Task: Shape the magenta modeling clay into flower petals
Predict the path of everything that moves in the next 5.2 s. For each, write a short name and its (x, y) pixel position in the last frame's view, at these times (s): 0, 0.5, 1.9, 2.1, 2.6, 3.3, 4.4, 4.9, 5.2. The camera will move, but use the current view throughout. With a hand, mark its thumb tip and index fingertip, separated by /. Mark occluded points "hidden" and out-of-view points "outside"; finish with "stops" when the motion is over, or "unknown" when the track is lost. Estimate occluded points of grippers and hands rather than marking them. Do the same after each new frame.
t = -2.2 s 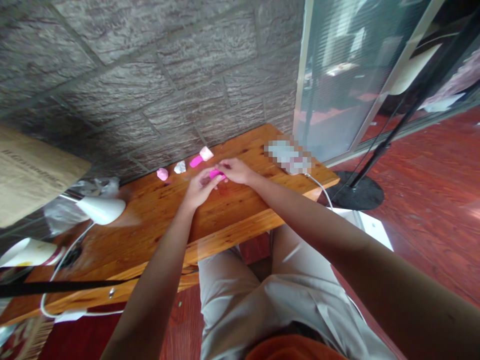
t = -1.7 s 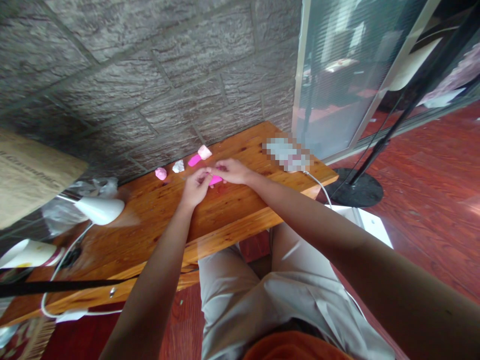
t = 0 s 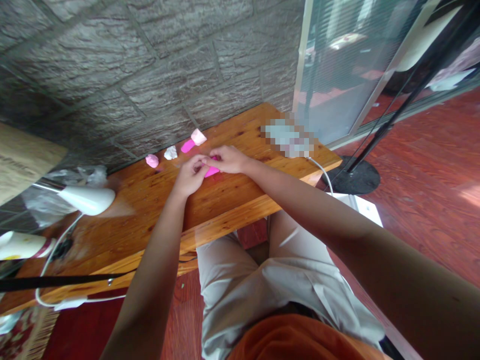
magenta modeling clay: (212, 170) (211, 169) (189, 160) (191, 155) (192, 157) (190, 155) (197, 154) (202, 151) (202, 149)
left hand: (211, 164)/(212, 163) (210, 163)/(211, 164) (176, 143)/(189, 158) (177, 140)/(190, 157) (181, 146)/(191, 165) (181, 145)/(188, 156) (187, 147)/(193, 157) (195, 150)/(202, 159) (200, 153)/(204, 156)
right hand: (203, 160)/(212, 167) (201, 157)/(211, 167) (186, 148)/(202, 169) (188, 141)/(205, 166) (193, 145)/(206, 167) (189, 159)/(205, 173) (195, 144)/(205, 163) (198, 141)/(201, 156) (195, 138)/(198, 154)

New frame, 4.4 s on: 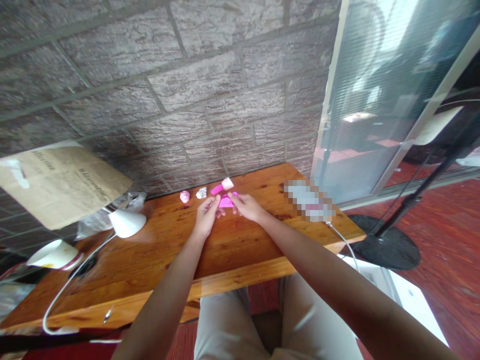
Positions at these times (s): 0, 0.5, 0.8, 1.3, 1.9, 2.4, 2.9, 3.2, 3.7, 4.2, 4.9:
left hand: (221, 197)/(222, 204) (227, 201)/(230, 206) (231, 203)/(232, 204) (228, 201)/(229, 203) (227, 201)/(227, 201) (227, 202)/(227, 203) (225, 202)/(221, 195) (226, 204)/(224, 199) stops
right hand: (227, 194)/(231, 210) (230, 191)/(228, 202) (229, 190)/(227, 201) (226, 196)/(223, 198) (224, 198)/(220, 197) (224, 202)/(222, 200) (225, 203)/(224, 200) (226, 203)/(225, 201) (222, 207)/(222, 200) (224, 202)/(221, 197) (224, 200)/(223, 199)

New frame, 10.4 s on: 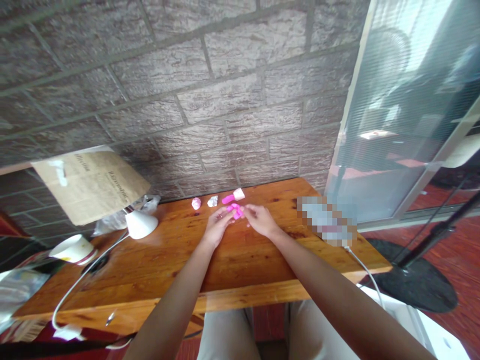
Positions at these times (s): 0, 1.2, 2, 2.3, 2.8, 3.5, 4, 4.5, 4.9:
left hand: (237, 211)/(235, 207) (240, 215)/(237, 208) (240, 215)/(237, 209) (240, 212)/(240, 207) (243, 216)/(242, 215) (240, 213)/(241, 211) stops
right hand: (240, 208)/(239, 215) (242, 204)/(240, 207) (249, 199)/(247, 201) (244, 203)/(243, 204) (240, 202)/(243, 214) (238, 211)/(238, 212) (239, 204)/(242, 216) (236, 211)/(237, 216) (236, 209)/(236, 214)

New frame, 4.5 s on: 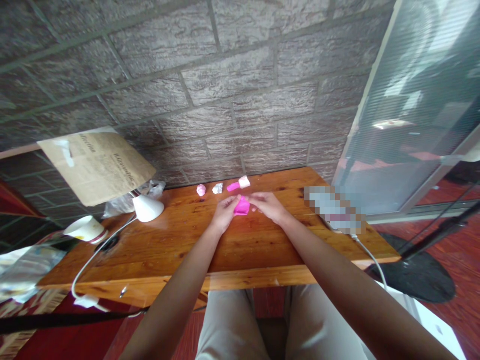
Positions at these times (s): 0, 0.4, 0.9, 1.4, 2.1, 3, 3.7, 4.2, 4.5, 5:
magenta modeling clay: (242, 206) (241, 205) (240, 204) (240, 202) (241, 199) (242, 195) (248, 197) (249, 189) (248, 177) (253, 176)
left hand: (243, 196)/(244, 199) (244, 197)/(244, 198) (244, 198)/(243, 196) (245, 200)/(241, 194) (244, 198)/(240, 193) (243, 197)/(240, 188) (251, 202)/(248, 192) (248, 194)/(249, 187) (245, 188)/(243, 174) (243, 185)/(247, 176)
right hand: (243, 197)/(243, 203) (242, 196)/(242, 201) (241, 201)/(241, 199) (243, 198)/(242, 201) (242, 201)/(242, 198) (243, 201)/(241, 196) (242, 202)/(249, 198) (245, 195)/(244, 187) (251, 179)/(244, 175) (252, 180)/(249, 174)

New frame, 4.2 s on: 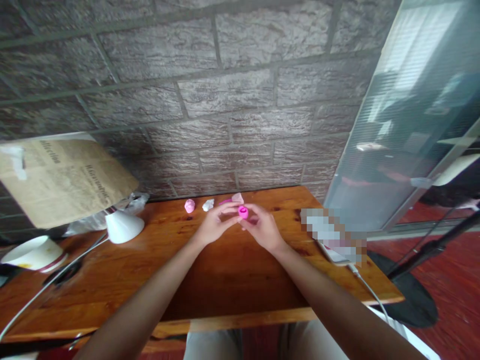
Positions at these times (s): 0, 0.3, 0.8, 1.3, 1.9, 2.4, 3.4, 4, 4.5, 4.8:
magenta modeling clay: (243, 212) (243, 197) (248, 197) (250, 192) (239, 202) (239, 204) (238, 203) (238, 204) (229, 197) (233, 199)
left hand: (242, 218)/(243, 209) (239, 209)/(237, 193) (236, 203)/(240, 194) (240, 212)/(236, 195) (243, 214)/(238, 199) (242, 215)/(237, 201) (241, 213)/(234, 202) (242, 213)/(234, 201) (235, 206)/(225, 199) (238, 209)/(225, 198)
right hand: (238, 219)/(237, 208) (246, 200)/(238, 194) (246, 201)/(244, 194) (245, 199)/(246, 189) (239, 212)/(236, 199) (239, 211)/(235, 202) (239, 210)/(240, 194) (239, 206)/(238, 201) (240, 206)/(244, 194) (234, 217)/(236, 204)

